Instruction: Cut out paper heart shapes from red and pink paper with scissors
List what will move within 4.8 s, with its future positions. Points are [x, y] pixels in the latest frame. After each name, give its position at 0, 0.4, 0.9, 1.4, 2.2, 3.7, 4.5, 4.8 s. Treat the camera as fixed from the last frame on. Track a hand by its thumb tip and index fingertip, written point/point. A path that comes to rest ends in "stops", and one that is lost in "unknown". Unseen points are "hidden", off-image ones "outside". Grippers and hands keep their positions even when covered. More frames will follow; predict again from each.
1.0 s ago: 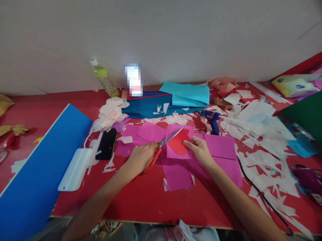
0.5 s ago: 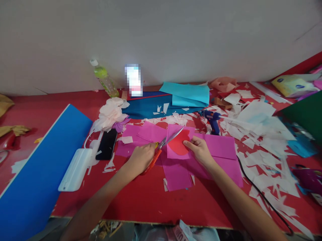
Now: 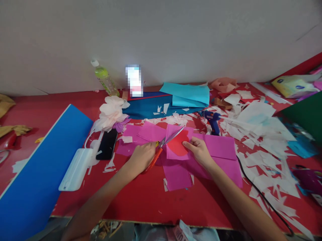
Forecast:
scissors with yellow and red handles: [161, 145] [161, 145] [161, 145] [159, 146] [157, 146] [156, 148] [155, 148] [153, 143]
red petal shape with folded pink paper: [178, 143] [178, 143] [178, 143] [178, 143] [176, 148] [176, 154] stops
left hand: [152, 152]/[155, 147] [153, 151]/[154, 148] [153, 155]/[155, 148] [153, 152]/[154, 149] [149, 151]/[154, 149] [147, 152]/[150, 150] [150, 151]/[149, 154] [149, 149]/[149, 150]
right hand: [183, 142]/[188, 148] [182, 142]/[189, 147] [183, 141]/[189, 147] [183, 141]/[189, 147] [179, 145]/[190, 149] [178, 149]/[186, 154] stops

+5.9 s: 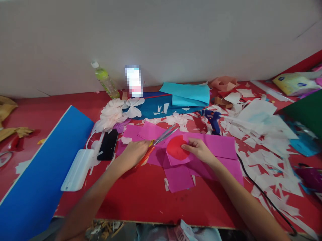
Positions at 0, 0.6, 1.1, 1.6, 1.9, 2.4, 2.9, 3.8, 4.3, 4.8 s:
left hand: [148, 151]/[152, 148] [151, 152]/[154, 149] [151, 154]/[153, 151] [150, 155]/[153, 152] [151, 156]/[153, 152] [148, 150]/[151, 147] [149, 154]/[152, 152] [148, 155]/[150, 155] [151, 148]/[148, 149] [148, 148]/[144, 143]

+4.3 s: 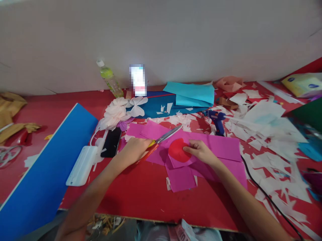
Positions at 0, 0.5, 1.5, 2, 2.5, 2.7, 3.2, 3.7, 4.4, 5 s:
scissors with yellow and red handles: [156, 143] [151, 140] stops
red petal shape with folded pink paper: [180, 151] [179, 151] [179, 147] [179, 153] [179, 149] [179, 148] [176, 156] [175, 156] [178, 147] [181, 141]
left hand: [153, 147]/[150, 147] [151, 147]/[146, 142] [171, 142]/[168, 148] [174, 147]/[170, 153] [173, 145]/[170, 148] [172, 143]/[169, 147] [170, 148]/[165, 153] [170, 148]/[165, 152] [158, 140]/[158, 143] [148, 148]/[143, 145]
right hand: [182, 147]/[191, 152] [181, 147]/[189, 152] [184, 145]/[182, 144] [183, 148]/[180, 146] [183, 143]/[181, 146] [183, 142]/[182, 146] [183, 146]/[180, 146] [182, 146]/[180, 151] [187, 141]/[183, 142] [192, 137]/[190, 138]

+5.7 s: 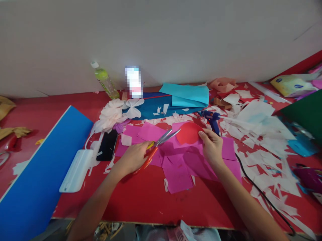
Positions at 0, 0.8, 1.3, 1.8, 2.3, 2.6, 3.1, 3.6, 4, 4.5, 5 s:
scissors with yellow and red handles: [156, 145] [163, 147] [164, 146] [165, 146] [165, 146] [166, 145] [166, 145] [167, 144] [166, 143] stops
red petal shape with folded pink paper: [188, 133] [190, 133] [189, 133] [189, 134] [189, 134] [189, 134] [189, 134] [188, 136] [187, 137] [185, 139] [183, 142]
left hand: [151, 152]/[154, 146] [158, 155]/[160, 152] [158, 156]/[160, 150] [161, 156]/[162, 150] [161, 155]/[161, 150] [161, 155]/[163, 148] [162, 155]/[163, 149] [161, 153]/[163, 147] [160, 152]/[161, 146] [158, 150]/[160, 145] [156, 149]/[161, 141]
right hand: [200, 132]/[197, 132] [201, 132]/[199, 131] [201, 132]/[199, 131] [200, 133]/[199, 132] [200, 133]/[198, 133] [201, 133]/[199, 132] [201, 133]/[199, 133] [199, 134]/[197, 135] [199, 134]/[196, 134] [196, 135]/[194, 135] [195, 136]/[193, 138]

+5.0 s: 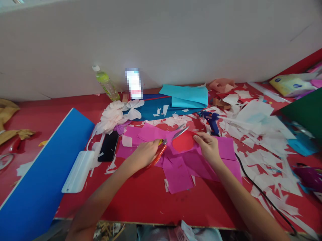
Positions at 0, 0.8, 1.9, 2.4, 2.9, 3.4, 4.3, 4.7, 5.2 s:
scissors with yellow and red handles: [163, 144] [163, 145] [161, 146] [161, 146] [158, 144] [160, 145] [151, 140] stops
red petal shape with folded pink paper: [183, 143] [182, 145] [180, 148] [180, 148] [180, 148] [180, 149] [180, 143] [175, 148] [173, 148]
left hand: [156, 150]/[161, 142] [156, 149]/[159, 146] [153, 152]/[157, 148] [155, 152]/[158, 149] [152, 150]/[155, 147] [155, 150]/[157, 147] [151, 143]/[148, 140] [169, 147]/[170, 146] [168, 149]/[161, 153]
right hand: [194, 137]/[192, 138] [192, 138]/[191, 140] [189, 140]/[188, 143] [190, 140]/[188, 142] [189, 140]/[187, 143] [189, 140]/[186, 143] [191, 137]/[189, 139] [185, 142]/[182, 143] [182, 143]/[180, 145]

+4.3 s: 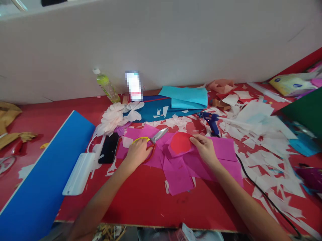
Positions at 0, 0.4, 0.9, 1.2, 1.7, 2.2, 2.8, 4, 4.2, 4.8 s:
scissors with yellow and red handles: [151, 141] [150, 141] [150, 141] [150, 141] [150, 141] [150, 141] [150, 141] [153, 149] [155, 150] [156, 150]
red petal shape with folded pink paper: [180, 145] [175, 149] [173, 150] [173, 152] [174, 158] [173, 157] [176, 152] [183, 143] stops
left hand: [151, 145]/[149, 141] [169, 148]/[170, 147] [168, 150]/[161, 155] [167, 152]/[158, 157] [168, 157]/[161, 162] [168, 156]/[161, 160] [156, 148]/[155, 151] [146, 155]/[150, 150] [147, 155]/[151, 151] [150, 155]/[152, 152]
right hand: [190, 138]/[189, 140] [184, 143]/[182, 144] [182, 144]/[180, 146] [181, 146]/[179, 147] [179, 153]/[177, 155] [178, 151]/[187, 156] [182, 147]/[187, 152] [191, 140]/[191, 145] stops

